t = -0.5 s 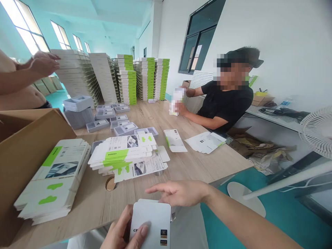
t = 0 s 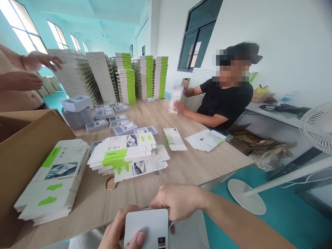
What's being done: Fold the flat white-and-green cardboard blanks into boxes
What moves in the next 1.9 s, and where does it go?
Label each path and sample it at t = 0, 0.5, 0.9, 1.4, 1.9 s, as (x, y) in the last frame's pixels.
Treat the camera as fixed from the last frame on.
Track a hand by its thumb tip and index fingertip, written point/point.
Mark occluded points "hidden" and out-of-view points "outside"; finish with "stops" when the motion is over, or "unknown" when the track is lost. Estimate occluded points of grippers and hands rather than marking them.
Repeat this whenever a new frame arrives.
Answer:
white-and-green cardboard box blank: (147, 232) (138, 227) (134, 210) (132, 205) (133, 199)
right hand: (164, 221)/(167, 217) (159, 200)/(148, 200) (147, 194)/(146, 193) (147, 190)/(158, 194) (130, 187)/(148, 185)

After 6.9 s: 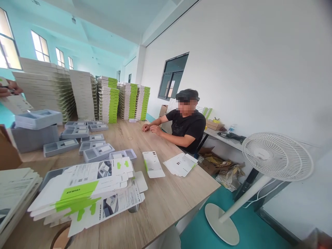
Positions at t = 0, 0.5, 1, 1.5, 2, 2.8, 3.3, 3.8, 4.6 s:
white-and-green cardboard box blank: hidden hidden hidden hidden outside outside outside outside (156, 178)

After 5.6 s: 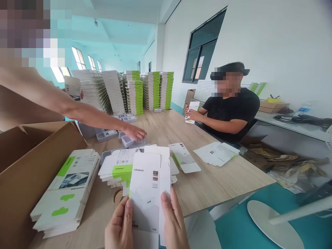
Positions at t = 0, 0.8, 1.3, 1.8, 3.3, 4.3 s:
white-and-green cardboard box blank: (149, 194) (152, 199) (151, 224) (154, 220) (149, 206) (145, 213)
left hand: (128, 198)/(130, 197) (137, 211)/(136, 198) unknown
right hand: (164, 191)/(165, 188) (167, 173)/(171, 164) (159, 193)/(173, 195) (154, 210)/(159, 199) (155, 193)/(157, 178) (162, 200)/(162, 179)

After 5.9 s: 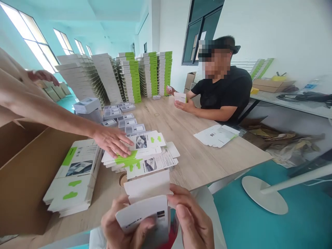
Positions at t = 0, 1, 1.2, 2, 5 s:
white-and-green cardboard box blank: (147, 211) (149, 186) (153, 184) (153, 179) (160, 239)
left hand: (143, 214)/(125, 207) (145, 187)/(138, 181) (144, 186)/(143, 180) (138, 185)/(144, 184) (146, 238)/(148, 219)
right hand: (178, 208)/(167, 202) (150, 184)/(128, 183) (154, 180)/(135, 183) (174, 167)/(137, 166) (175, 216)/(167, 233)

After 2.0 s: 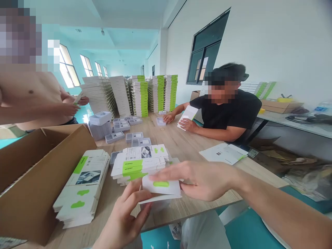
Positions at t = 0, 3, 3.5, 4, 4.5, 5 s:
white-and-green cardboard box blank: (160, 193) outside outside outside (151, 203) (149, 197)
left hand: (144, 199)/(151, 198) outside/(151, 239) unknown
right hand: (179, 183)/(146, 178) (180, 239)/outside (164, 240)/(154, 228) (158, 223)/(144, 208) (159, 189)/(147, 186) (165, 179)/(158, 176)

